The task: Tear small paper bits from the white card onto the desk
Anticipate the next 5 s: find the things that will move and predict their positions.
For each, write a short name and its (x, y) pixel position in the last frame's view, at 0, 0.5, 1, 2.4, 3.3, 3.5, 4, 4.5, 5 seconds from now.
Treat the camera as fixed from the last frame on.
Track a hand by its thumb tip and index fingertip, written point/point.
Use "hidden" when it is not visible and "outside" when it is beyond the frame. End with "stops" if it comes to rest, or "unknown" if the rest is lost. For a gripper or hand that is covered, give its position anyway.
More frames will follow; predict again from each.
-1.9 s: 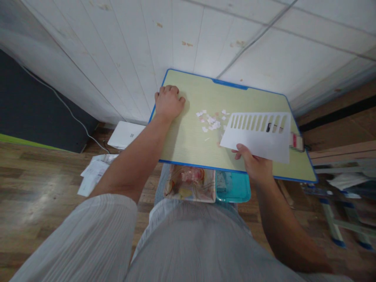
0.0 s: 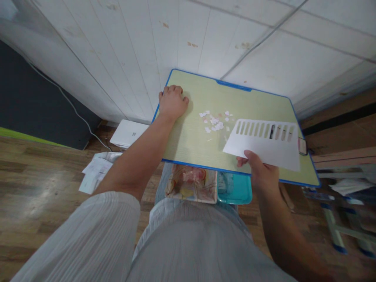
white slotted plastic scraper card: (263, 143) (265, 132) (267, 125) (259, 142) (259, 142) (273, 124) (253, 100) stops
left hand: (187, 97)/(185, 92) (189, 96)/(185, 91) (189, 96)/(185, 90) (182, 97)/(180, 93) (178, 99)/(175, 95) (180, 92)/(180, 92) (184, 92)/(184, 90) stops
right hand: (243, 150)/(243, 159) (244, 140)/(245, 149) (246, 131)/(248, 137) (248, 154)/(252, 153) (252, 151)/(254, 148) (253, 132)/(255, 134) (237, 111)/(240, 121) (236, 108)/(240, 121) (236, 108)/(238, 121)

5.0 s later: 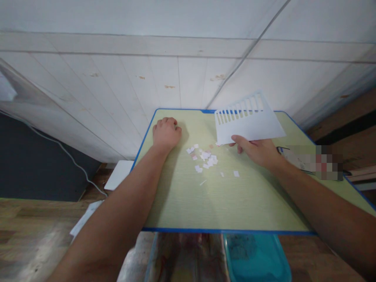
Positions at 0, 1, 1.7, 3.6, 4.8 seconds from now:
white slotted plastic scraper card: (246, 122) (254, 123) (251, 126) hidden (321, 191)
left hand: (175, 128)/(176, 125) (175, 127)/(177, 125) (175, 127)/(177, 124) (186, 120)/(179, 126) (181, 126)/(181, 122)
right hand: (231, 136)/(238, 149) (238, 143)/(249, 149) (236, 145)/(244, 147) unknown

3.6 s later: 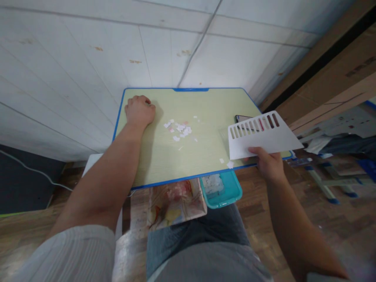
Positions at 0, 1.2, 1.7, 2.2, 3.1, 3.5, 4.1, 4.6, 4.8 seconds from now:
white slotted plastic scraper card: hidden (257, 140) (241, 107) (259, 146) (249, 141) (222, 148) (223, 148) (228, 142) (230, 124)
left hand: (158, 100)/(152, 107) (154, 107)/(154, 104) (155, 106)/(154, 102) (164, 100)/(154, 100) (167, 98)/(156, 102) (161, 99)/(154, 103) (154, 105)/(155, 103) (164, 102)/(157, 102) (163, 104)/(158, 102)

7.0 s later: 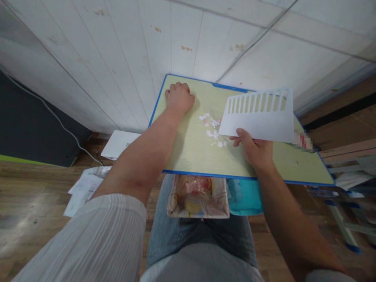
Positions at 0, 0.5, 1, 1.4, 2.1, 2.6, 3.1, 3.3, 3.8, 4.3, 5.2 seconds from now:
white slotted plastic scraper card: (258, 118) (266, 119) (267, 122) (263, 121) (270, 122) (269, 126) (270, 121) (266, 121) (268, 125) (263, 123) (273, 124)
right hand: (235, 129)/(238, 141) (245, 132)/(248, 138) (244, 133)/(248, 139) (241, 133)/(243, 140) (248, 135)/(253, 142) (251, 138)/(258, 139) (247, 133)/(250, 138) (245, 133)/(247, 139) (249, 138)/(256, 140) (242, 139)/(249, 142) (252, 138)/(258, 140)

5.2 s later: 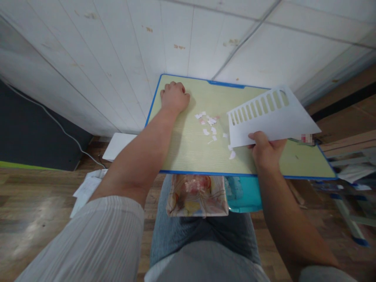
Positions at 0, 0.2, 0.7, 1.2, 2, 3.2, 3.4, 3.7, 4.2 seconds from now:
white slotted plastic scraper card: (270, 119) (268, 120) (276, 138) (276, 144) (267, 159) (266, 145) (272, 145) (277, 139) (245, 112)
left hand: (187, 96)/(188, 91) (187, 95)/(187, 91) (193, 95)/(187, 90) (183, 96)/(183, 93) (180, 103)/(179, 100) (168, 123)/(168, 119) (167, 125)/(168, 121) (171, 126)/(173, 120) (171, 126)/(173, 120)
right hand: (249, 135)/(256, 136) (248, 135)/(254, 139) (255, 151)/(258, 160) (259, 156)/(265, 160) (248, 169)/(251, 181) (260, 154)/(259, 152) (264, 152)/(263, 150) (268, 143)/(267, 135) (248, 123)/(244, 124)

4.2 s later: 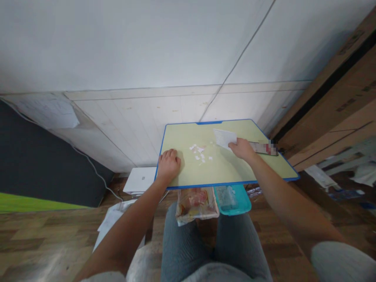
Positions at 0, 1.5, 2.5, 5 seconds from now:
white slotted plastic scraper card: (225, 139) (231, 149) (246, 147) (234, 149)
left hand: (176, 157)/(177, 152) (174, 155)/(174, 153) (175, 159)/(170, 154) (176, 159)/(171, 155)
right hand: (229, 146)/(228, 147) (231, 154)/(228, 148) (235, 152)/(233, 155) (227, 156)/(226, 159)

